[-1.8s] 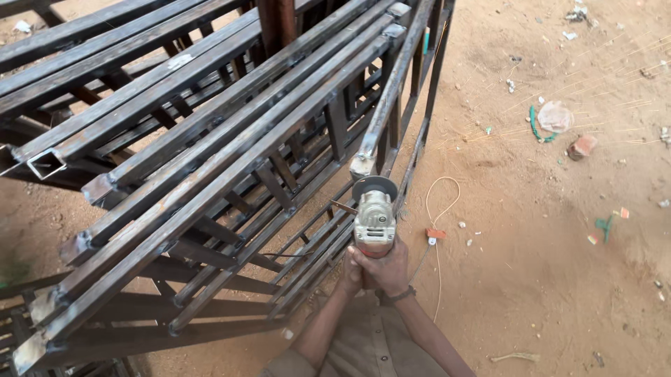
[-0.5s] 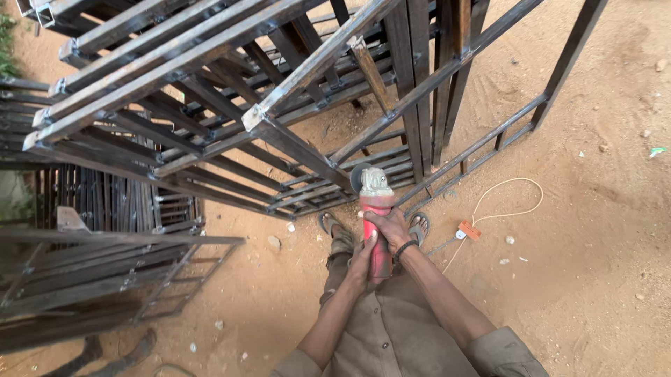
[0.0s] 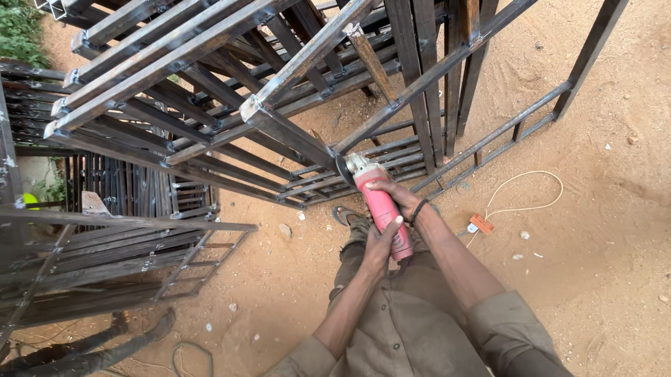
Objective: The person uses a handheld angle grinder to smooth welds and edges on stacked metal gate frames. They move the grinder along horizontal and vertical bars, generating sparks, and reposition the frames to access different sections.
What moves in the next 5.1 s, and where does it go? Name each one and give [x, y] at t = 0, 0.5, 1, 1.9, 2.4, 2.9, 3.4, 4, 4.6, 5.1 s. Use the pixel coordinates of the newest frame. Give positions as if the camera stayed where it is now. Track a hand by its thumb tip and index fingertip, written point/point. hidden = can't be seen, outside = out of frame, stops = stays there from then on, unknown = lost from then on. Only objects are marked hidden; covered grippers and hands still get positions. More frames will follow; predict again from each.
red angle grinder: [380, 202] [388, 184] [388, 182] [400, 163] [394, 163] [396, 163] [397, 165] [405, 158] [406, 160] [412, 164]
left hand: [399, 219]/[398, 219] [409, 193]/[415, 197] [406, 191]/[414, 197] [396, 196]/[390, 199] [389, 190]/[385, 185] [389, 192]/[382, 190] [390, 192]/[384, 194] [399, 189]/[397, 200] [411, 192]/[414, 187] [416, 192]/[414, 183]
right hand: [370, 186]/[366, 193] [375, 170]/[373, 180] [373, 171]/[372, 183] [394, 167]/[391, 166] [385, 166]/[383, 166] [390, 163]/[387, 163] [391, 163]/[394, 160] [395, 163]/[401, 155] [395, 174]/[397, 167] [401, 173]/[400, 165]

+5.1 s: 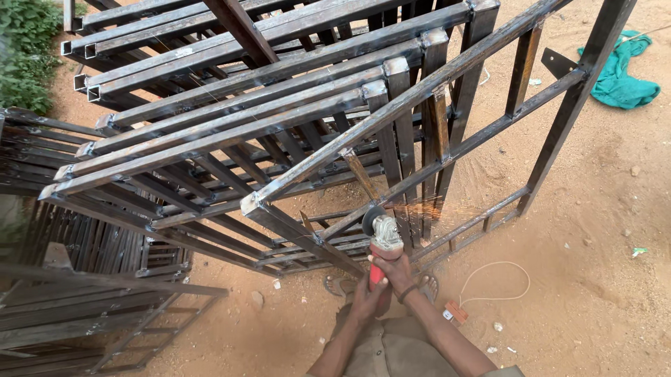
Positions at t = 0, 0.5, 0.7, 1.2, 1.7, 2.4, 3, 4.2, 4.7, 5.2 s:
red angle grinder: [384, 249] [385, 244] [383, 248] [429, 207] [425, 209] [427, 203] [482, 172] [480, 175] [454, 289] outside
left hand: [384, 277]/[383, 267] [384, 276]/[381, 270] [386, 274]/[385, 264] [424, 240]/[415, 234] [427, 238]/[418, 228] [430, 233]/[421, 223] [480, 201]/[461, 197] [480, 201]/[461, 200] [431, 328]/[435, 297] outside
right hand: [373, 257]/[373, 248] [374, 257]/[374, 250] [375, 256]/[375, 248] [418, 211]/[417, 207] [417, 213]/[417, 205] [419, 207]/[417, 202] [472, 172]/[467, 172] [471, 171]/[467, 173] [464, 273]/[448, 270] outside

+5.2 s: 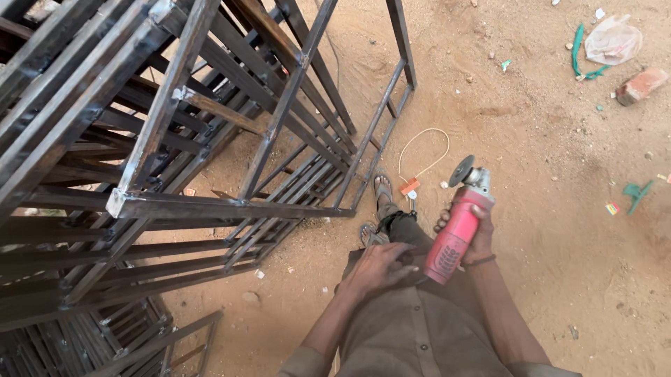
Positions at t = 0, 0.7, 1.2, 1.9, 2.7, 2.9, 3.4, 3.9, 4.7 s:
red angle grinder: [461, 222] [520, 287] [578, 286] [596, 221] [562, 153] [557, 155] [569, 155] [559, 162] [532, 160]
welded steel gate frame: [285, 117] [285, 117] [285, 117] [285, 117] [328, 191] [334, 185] [362, 171] [375, 149] [400, 151]
left hand: [412, 271]/[409, 246] [308, 305]/[302, 300] [409, 235]/[400, 230] [413, 236]/[405, 233] [336, 175]/[331, 172] [352, 177]/[345, 172] [388, 193]/[384, 186] [397, 196]/[389, 193] [417, 193]/[410, 193]
right hand: [475, 209]/[453, 205] [542, 284]/[514, 262] [601, 272]/[559, 264] [622, 208]/[587, 202] [568, 161]/[543, 168] [566, 161]/[540, 168] [578, 149]/[550, 159] [578, 164]/[549, 176] [543, 153]/[523, 169]

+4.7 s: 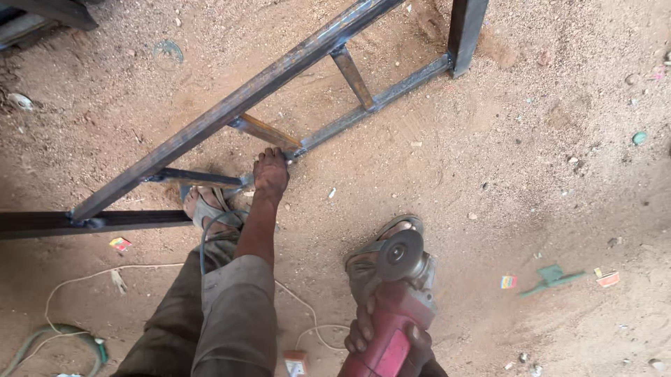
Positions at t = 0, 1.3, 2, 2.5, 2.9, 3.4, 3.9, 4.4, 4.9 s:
red angle grinder: [393, 314] [407, 325] [359, 330] [336, 372] [348, 270] [270, 227] [242, 155] [250, 141] [240, 133]
welded steel gate frame: [267, 89] [241, 147] [145, 106] stops
left hand: [284, 161]/[277, 152] [279, 185]/[271, 181] [315, 240]/[312, 240] [376, 289]/[384, 290] [366, 333]/[377, 316] [297, 276]/[313, 243] [235, 188]/[257, 153] [240, 150]/[259, 130] [224, 141]/[243, 121]
right hand: [412, 330]/[371, 307] [437, 312]/[394, 302] [377, 315]/[346, 308] [348, 350]/[316, 348] [340, 263]/[338, 250] [256, 231]/[268, 221] [250, 171]/[241, 137] [261, 153]/[259, 123] [247, 146]/[244, 114]

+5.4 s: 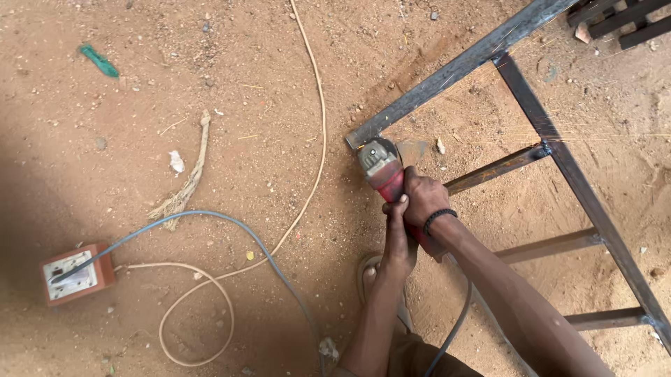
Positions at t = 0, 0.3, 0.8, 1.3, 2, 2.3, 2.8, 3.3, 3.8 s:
red angle grinder: [394, 191] [395, 189] [392, 184] [425, 180] [428, 185] [421, 171] [399, 158] [449, 73] [441, 51]
left hand: [404, 202]/[411, 192] [404, 198]/[415, 188] [398, 192]/[410, 186] [436, 191]/[442, 188] [444, 220]/[432, 192] [424, 201]/[424, 178] [404, 165]/[416, 160] [452, 82]/[464, 92] [433, 71]/[443, 76]
right hand: [388, 208]/[412, 182] [388, 204]/[413, 179] [386, 201]/[408, 174] [410, 186]/[440, 170] [411, 203]/[431, 167] [403, 186]/[434, 156] [387, 162]/[421, 149] [421, 82]/[468, 69] [412, 69]/[468, 42]

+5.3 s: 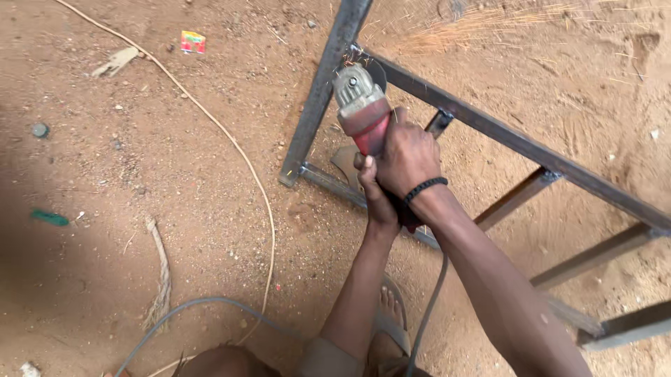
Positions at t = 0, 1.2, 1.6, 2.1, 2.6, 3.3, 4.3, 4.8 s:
red angle grinder: [374, 136] outside outside outside outside outside outside outside
left hand: [366, 158]/[383, 145] outside outside outside outside outside outside outside
right hand: [375, 151]/[400, 122] outside outside outside outside outside outside outside

